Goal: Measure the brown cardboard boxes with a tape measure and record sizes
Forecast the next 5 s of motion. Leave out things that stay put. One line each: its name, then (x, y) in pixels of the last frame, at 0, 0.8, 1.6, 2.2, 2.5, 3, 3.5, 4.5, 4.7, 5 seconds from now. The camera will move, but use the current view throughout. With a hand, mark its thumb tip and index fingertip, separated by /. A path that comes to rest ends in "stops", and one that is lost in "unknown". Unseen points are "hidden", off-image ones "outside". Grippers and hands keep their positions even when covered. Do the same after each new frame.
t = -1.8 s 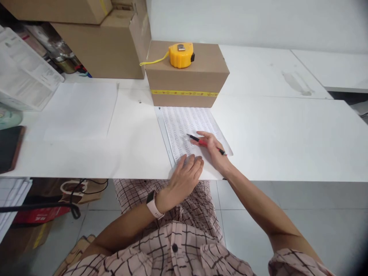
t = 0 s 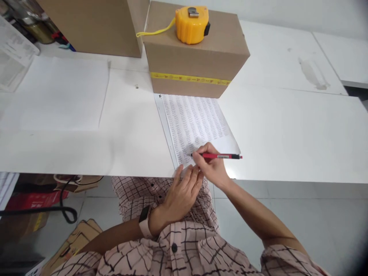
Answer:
red and black pen: (216, 156) (215, 166) (216, 165) (217, 164) (217, 163) (217, 163) (218, 162) (232, 145) (219, 143) (224, 129)
left hand: (197, 188)/(202, 172) (193, 189)/(197, 175) (193, 188)/(196, 175) (193, 188)/(196, 175) (193, 189)/(196, 175) (193, 189)/(196, 175) (193, 189)/(196, 175) (192, 189)/(196, 178) (187, 190)/(192, 180) (168, 162)/(174, 157)
right hand: (194, 152)/(199, 155) (192, 160)/(198, 168) (192, 160)/(200, 167) (193, 160)/(201, 167) (193, 160)/(201, 167) (194, 160)/(201, 166) (195, 159)/(202, 166) (219, 133)/(214, 129) (213, 135)/(206, 131) (223, 125)/(214, 117)

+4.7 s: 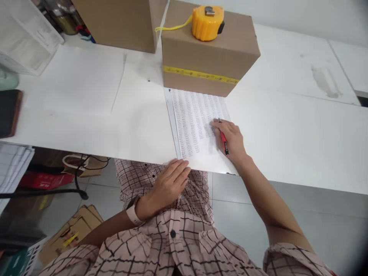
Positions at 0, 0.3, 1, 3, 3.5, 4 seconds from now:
red and black pen: (223, 137) (231, 125) (218, 129) (217, 124) stops
yellow tape measure: (208, 23) (208, 23) (210, 13) (138, 3) (198, 120) (218, 92)
left hand: (188, 179)/(193, 169) (174, 147)/(179, 143) (224, 28)/outside outside (218, 97)/(209, 104) (239, 48)/(227, 80)
right hand: (217, 130)/(211, 126) (229, 122)/(220, 114) (223, 120)/(213, 116) (243, 31)/(244, 44) outside outside

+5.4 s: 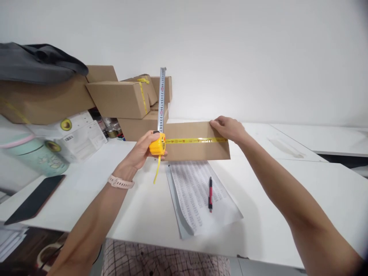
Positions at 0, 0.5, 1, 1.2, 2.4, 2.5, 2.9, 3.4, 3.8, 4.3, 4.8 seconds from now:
red and black pen: (210, 193) (210, 193) (210, 193) (210, 193) (210, 193) (210, 193) (210, 193) (210, 193) (212, 193) (213, 198) (220, 210)
yellow tape measure: (158, 144) (201, 199) (201, 208) (202, 213) (190, 234) (191, 235) (192, 238) (192, 234) (184, 204) (179, 194) (179, 198)
brown cardboard box with yellow tape: (197, 141) (191, 141) (189, 141) (188, 141) (193, 162) stops
left hand: (161, 134)/(161, 137) (205, 194)/(201, 184) (206, 200)/(202, 197) (207, 207)/(203, 201) (196, 241)/(194, 218) (197, 242)/(195, 219) (199, 252)/(195, 217) (197, 247)/(186, 204) (188, 213)/(187, 191) (193, 221)/(195, 205) (195, 255)/(198, 232)
right hand: (212, 121)/(214, 125) (206, 116)/(201, 127) (200, 114)/(203, 129) (197, 120)/(204, 129) (205, 160)/(206, 156) (222, 151)/(211, 149) (228, 134)/(230, 145) (207, 194)/(211, 205) (212, 197)/(209, 190) (211, 197)/(211, 195) (218, 201)/(214, 201)

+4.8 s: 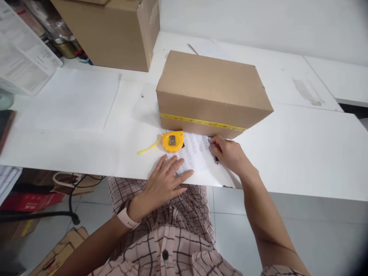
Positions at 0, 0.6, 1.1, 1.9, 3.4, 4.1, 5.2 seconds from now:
red and black pen: (215, 153) (227, 158) (275, 121) (208, 71) (224, 116) (222, 122) (229, 152)
brown cardboard box with yellow tape: (210, 96) (210, 96) (209, 99) (154, 63) stops
paper sheets with columns of handwritten numbers: (199, 154) (199, 154) (199, 154) (199, 154) (197, 143) (194, 143) (192, 142)
left hand: (186, 186)/(191, 171) (178, 177)/(192, 171) (177, 177)/(192, 172) (178, 180)/(190, 176) (162, 116)/(164, 114) (162, 113)/(165, 108) (164, 181)/(164, 180)
right hand: (215, 145)/(211, 145) (232, 166)/(223, 164) (263, 119)/(269, 118) (204, 68)/(201, 74) (214, 118)/(216, 118) (214, 128)/(214, 125) (219, 153)/(220, 152)

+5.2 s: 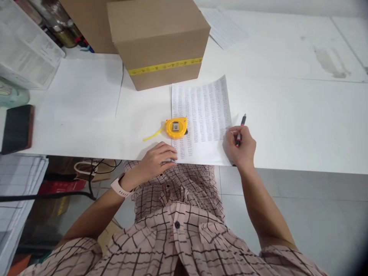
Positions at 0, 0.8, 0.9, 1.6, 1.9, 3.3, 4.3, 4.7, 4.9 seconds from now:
red and black pen: (240, 131) (251, 133) (241, 139) (209, 151) (209, 152) (205, 156) (206, 159) (212, 163) (211, 164)
yellow tape measure: (176, 128) (176, 128) (176, 128) (181, 126) (171, 136) (169, 134) stops
left hand: (177, 162)/(177, 161) (178, 161)/(174, 163) (178, 161)/(174, 163) (185, 138)/(186, 118) (175, 144)/(180, 129) (180, 164)/(185, 161) (179, 165)/(181, 164) (179, 163)/(184, 159) (179, 163)/(183, 159)
right hand: (229, 134)/(230, 133) (228, 140)/(232, 139) (222, 145)/(223, 145) (201, 157)/(200, 157) (202, 157)/(201, 159) (194, 148)/(190, 147) (188, 152)/(193, 151) (188, 154)/(195, 161) (188, 154)/(193, 161)

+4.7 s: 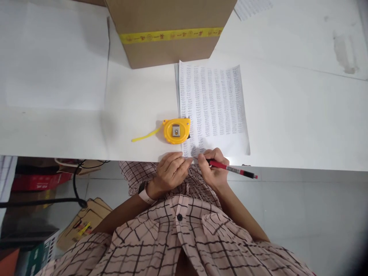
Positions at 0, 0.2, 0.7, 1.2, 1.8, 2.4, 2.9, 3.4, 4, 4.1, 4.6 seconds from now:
red and black pen: (227, 167) (225, 168) (225, 168) (225, 167) (226, 167) (228, 166) (228, 165) (227, 165) (248, 157) (236, 140) (222, 128)
left hand: (187, 164)/(194, 161) (188, 164)/(193, 161) (188, 164)/(191, 161) (188, 164)/(192, 161) (188, 164)/(192, 161) (187, 164)/(191, 161) (188, 164)/(191, 161) (188, 164)/(193, 161) (187, 165)/(192, 162) (187, 164)/(192, 163) (181, 152)/(188, 150)
right hand: (199, 155)/(205, 163) (197, 155)/(204, 163) (197, 155)/(203, 163) (197, 155)/(204, 162) (198, 155)/(205, 162) (199, 155)/(207, 162) (200, 154)/(207, 161) (200, 154)/(208, 161) (228, 138)/(226, 136) (234, 128)/(226, 122) (237, 122)/(230, 109)

